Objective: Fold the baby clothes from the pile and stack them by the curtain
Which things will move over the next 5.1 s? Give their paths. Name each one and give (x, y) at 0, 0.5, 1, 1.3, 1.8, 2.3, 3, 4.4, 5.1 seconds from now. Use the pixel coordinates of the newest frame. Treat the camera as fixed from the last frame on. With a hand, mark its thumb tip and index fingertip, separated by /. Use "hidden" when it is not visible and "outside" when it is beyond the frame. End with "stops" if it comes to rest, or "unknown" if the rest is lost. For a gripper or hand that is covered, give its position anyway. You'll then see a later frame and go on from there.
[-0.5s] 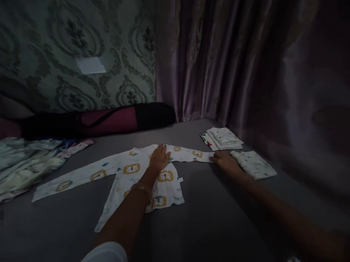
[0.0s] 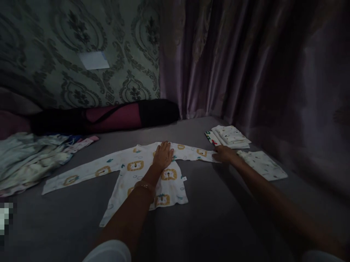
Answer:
left hand: (172, 150)/(170, 144) (176, 152)/(171, 144) (179, 154)/(171, 144) (179, 154)/(172, 144) (178, 153)/(172, 144) (172, 156)/(171, 145) (178, 154)/(171, 145) (109, 203)/(104, 214) (104, 210)/(99, 208)
right hand: (215, 155)/(214, 154) (209, 132)/(208, 133) (217, 140)/(216, 140) (214, 144)/(212, 144) (188, 143)/(185, 139) (172, 152)/(174, 146) (201, 152)/(204, 145) (175, 209)/(171, 197) (187, 197)/(177, 201)

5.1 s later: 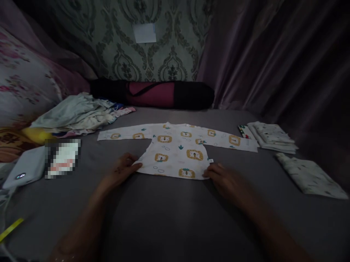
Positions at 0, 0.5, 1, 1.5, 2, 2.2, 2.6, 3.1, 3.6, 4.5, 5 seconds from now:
left hand: (142, 163)/(137, 162) (138, 167)/(135, 161) (180, 132)/(181, 130) (183, 141)/(182, 134) (183, 143)/(181, 134) (188, 139)/(187, 135) (209, 147)/(207, 143) (208, 138)/(206, 138) (201, 136)/(200, 139) (210, 145)/(210, 138) (204, 142)/(205, 136)
right hand: (214, 178)/(203, 179) (222, 184)/(214, 185) (181, 143)/(180, 135) (177, 167)/(172, 155) (176, 203)/(167, 180) (189, 191)/(176, 182) (211, 171)/(209, 169) (211, 175)/(207, 174) (209, 167)/(212, 177) (195, 169)/(189, 155) (207, 209)/(194, 185)

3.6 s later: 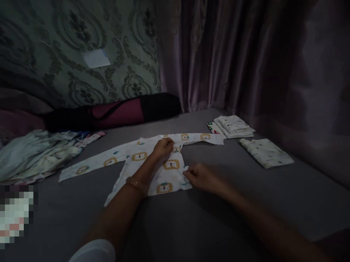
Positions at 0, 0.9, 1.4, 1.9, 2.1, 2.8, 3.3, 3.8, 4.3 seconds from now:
left hand: (173, 143)/(174, 145) (184, 149)/(184, 142) (175, 149)/(176, 142) (115, 183)/(112, 188) (114, 186)/(113, 192) (109, 196)/(110, 194) (107, 199)/(115, 194) (107, 199)/(113, 195) (135, 194)/(142, 179)
right hand: (183, 172)/(189, 181) (170, 178)/(163, 165) (185, 216)/(167, 196) (138, 165)/(138, 169) (124, 157)/(123, 158) (121, 151)/(122, 153) (120, 158)/(114, 155) (119, 161)/(120, 161) (153, 168)/(149, 159)

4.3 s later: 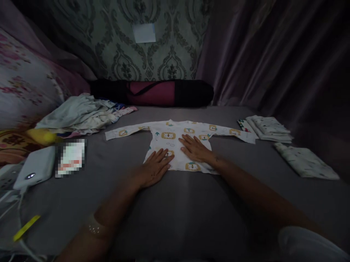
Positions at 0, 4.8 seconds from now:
left hand: (169, 166)/(173, 156) (169, 123)/(166, 119)
right hand: (183, 149)/(179, 140) (204, 119)/(201, 118)

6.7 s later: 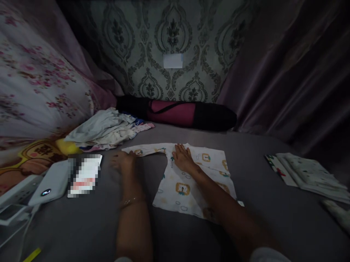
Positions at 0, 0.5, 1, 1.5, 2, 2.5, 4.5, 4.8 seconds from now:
left hand: (132, 153)/(125, 153) (133, 146)/(128, 147) (136, 125)/(136, 122) (153, 115)/(151, 110) (198, 144)/(195, 137) (169, 157)/(173, 154) (169, 154)/(167, 156) (181, 147)/(184, 146)
right hand: (174, 153)/(176, 146) (169, 149)/(169, 145) (162, 152)/(170, 144) (168, 149)/(173, 139) (218, 144)/(205, 147) (211, 151)/(208, 150) (180, 140)/(178, 140) (193, 152)/(189, 149)

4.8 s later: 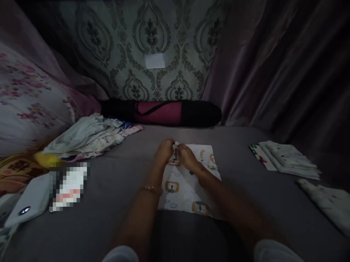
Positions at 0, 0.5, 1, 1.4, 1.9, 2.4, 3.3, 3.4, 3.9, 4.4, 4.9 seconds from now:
left hand: (170, 147)/(173, 145) (178, 152)/(174, 145) (178, 152)/(174, 145) (180, 150)/(175, 144) (179, 151)/(173, 145) (157, 153)/(156, 148) (157, 154)/(157, 149) (157, 154)/(157, 149) (152, 153)/(154, 147) (153, 156)/(152, 152) (154, 211)/(157, 204)
right hand: (182, 151)/(178, 148) (181, 158)/(181, 149) (196, 158)/(197, 150) (203, 153)/(207, 147) (198, 153)/(202, 146) (189, 154)/(188, 146) (170, 155)/(171, 147) (170, 154)/(171, 147) (160, 154)/(162, 147) (226, 174)/(220, 167) (233, 228)/(222, 215)

